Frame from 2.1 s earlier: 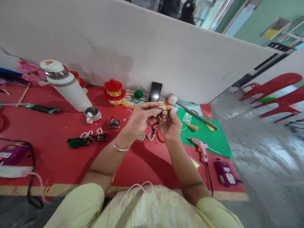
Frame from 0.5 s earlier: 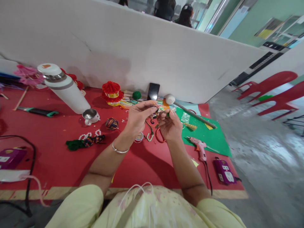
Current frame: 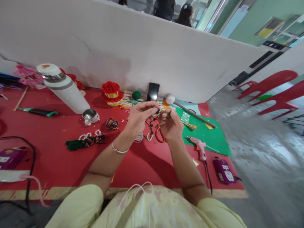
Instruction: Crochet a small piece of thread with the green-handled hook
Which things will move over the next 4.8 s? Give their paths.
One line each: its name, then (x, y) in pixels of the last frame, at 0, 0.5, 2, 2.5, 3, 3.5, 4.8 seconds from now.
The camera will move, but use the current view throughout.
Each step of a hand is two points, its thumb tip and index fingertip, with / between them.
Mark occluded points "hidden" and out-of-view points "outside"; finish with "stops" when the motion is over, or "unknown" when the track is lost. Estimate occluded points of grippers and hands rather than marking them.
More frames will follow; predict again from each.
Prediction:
green-handled crochet hook: (169, 111) (170, 112) (174, 117) (175, 117) (174, 118) (176, 119) (171, 126)
left hand: (160, 109)/(158, 105) (160, 108)/(158, 105) (160, 109)/(159, 104) (160, 110)/(158, 105) (160, 113)/(160, 107) (160, 115)/(161, 109) (159, 112)/(159, 106)
right hand: (170, 109)/(168, 111) (171, 107)/(167, 109) (170, 110)/(166, 110) (171, 112)/(166, 112) (171, 114)/(167, 112) (173, 118)/(168, 115) (158, 120)/(160, 115)

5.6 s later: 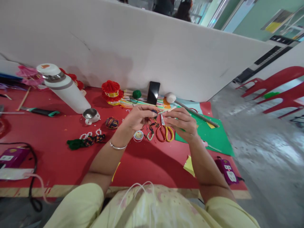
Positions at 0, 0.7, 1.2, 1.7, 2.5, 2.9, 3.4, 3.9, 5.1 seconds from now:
green-handled crochet hook: (180, 127) (183, 128) (184, 132) (185, 119) (184, 131) (186, 130) (182, 128) (178, 130) (187, 137)
dark multicolored thread crochet piece: (155, 113) (154, 115) (154, 114) (155, 115) (160, 119) (159, 117) (161, 117) (161, 117) (158, 119)
left hand: (158, 115)/(159, 110) (157, 117)/(159, 113) (158, 116)/(160, 111) (158, 117)/(160, 113) (160, 113)/(161, 108) (162, 117)/(162, 109) (164, 117)/(163, 109) (163, 113)/(161, 106) (160, 118)/(161, 110)
right hand: (166, 125)/(164, 120) (168, 125)/(164, 120) (167, 126)/(164, 122) (173, 114)/(169, 114) (167, 125)/(164, 122) (169, 126)/(167, 121) (169, 123)/(167, 119) (166, 122)/(165, 117) (167, 131)/(168, 125)

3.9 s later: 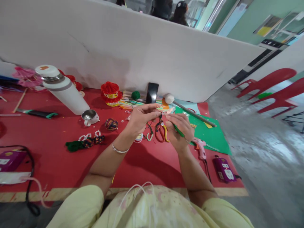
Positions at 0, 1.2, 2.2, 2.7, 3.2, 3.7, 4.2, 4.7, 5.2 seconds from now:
green-handled crochet hook: (178, 130) (187, 136) (182, 126) (183, 126) (181, 129) (173, 132) (183, 131) (189, 134) (181, 130)
dark multicolored thread crochet piece: (161, 117) (158, 120) (165, 119) (162, 116) (164, 120) (162, 118) (160, 120) (157, 123) (163, 123)
left hand: (163, 114)/(161, 107) (160, 118)/(161, 111) (165, 118)/(163, 111) (158, 114)/(162, 103) (166, 119)/(164, 103) (162, 115)/(158, 98) (161, 118)/(162, 103) (159, 123)/(163, 109) (163, 123)/(166, 109)
right hand: (166, 122)/(165, 118) (167, 131)/(168, 125) (174, 121)/(170, 116) (178, 121)/(172, 118) (173, 122)/(169, 119) (163, 124)/(163, 119) (169, 128)/(166, 121) (172, 134)/(171, 126) (172, 126)/(168, 121)

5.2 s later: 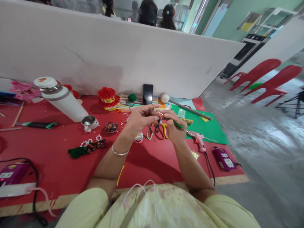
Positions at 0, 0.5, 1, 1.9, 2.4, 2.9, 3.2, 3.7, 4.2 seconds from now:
green-handled crochet hook: (176, 124) (175, 121) (177, 121) (177, 121) (177, 121) (176, 121) (180, 121) (172, 120) (175, 116)
dark multicolored thread crochet piece: (159, 120) (157, 116) (155, 114) (156, 116) (155, 115) (157, 116) (155, 114) stops
left hand: (159, 120)/(160, 107) (158, 115)/(157, 103) (155, 112)/(155, 109) (156, 113)/(155, 106) (156, 113)/(155, 105) (158, 115)/(158, 106) (155, 111)/(155, 105) (155, 111)/(156, 108) (152, 110)/(154, 110)
right hand: (167, 121)/(163, 117) (170, 117)/(165, 114) (173, 116)/(170, 115) (171, 116)/(167, 115) (172, 116)/(168, 115) (171, 116)/(167, 115) (182, 111)/(170, 115) (159, 112)/(156, 113) (158, 111)/(158, 111)

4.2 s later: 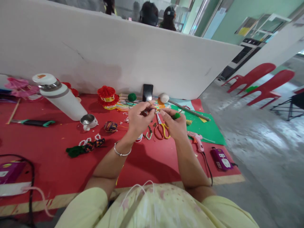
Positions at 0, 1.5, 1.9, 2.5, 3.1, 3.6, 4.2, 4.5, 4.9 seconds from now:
green-handled crochet hook: (176, 116) (177, 116) (177, 116) (177, 116) (175, 117) (174, 120) (175, 120) (170, 124) (174, 115)
left hand: (153, 110)/(155, 109) (157, 108)/(153, 103) (157, 108)/(153, 103) (156, 107)/(153, 102) (158, 109)/(154, 101) (160, 114)/(157, 98) (161, 114)/(159, 103) stops
right hand: (159, 110)/(159, 111) (189, 113)/(172, 112) (189, 113)/(171, 111) (187, 112)/(170, 112) (176, 112)/(169, 110) (165, 115)/(161, 112) (165, 114)/(162, 111) (161, 117)/(161, 111) (171, 111)/(165, 109)

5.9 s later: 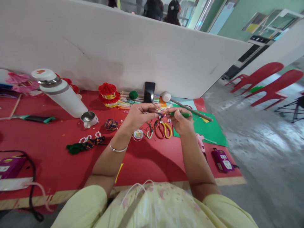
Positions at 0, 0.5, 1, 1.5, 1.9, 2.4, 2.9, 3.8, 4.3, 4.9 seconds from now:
green-handled crochet hook: (180, 115) (184, 115) (185, 117) (185, 117) (185, 117) (185, 117) (184, 118) (179, 121) (174, 128) (171, 126)
left hand: (161, 116)/(161, 108) (161, 115)/(161, 112) (160, 114)/(159, 112) (159, 113)/(157, 110) stops
right hand: (175, 111)/(170, 112) (176, 112)/(171, 113) (172, 114)/(167, 114) (171, 114)/(167, 114) (173, 113)/(168, 114) (173, 113)/(168, 114) (171, 114)/(166, 115) (166, 118)/(161, 117) (161, 120)/(157, 118) (160, 119)/(158, 114)

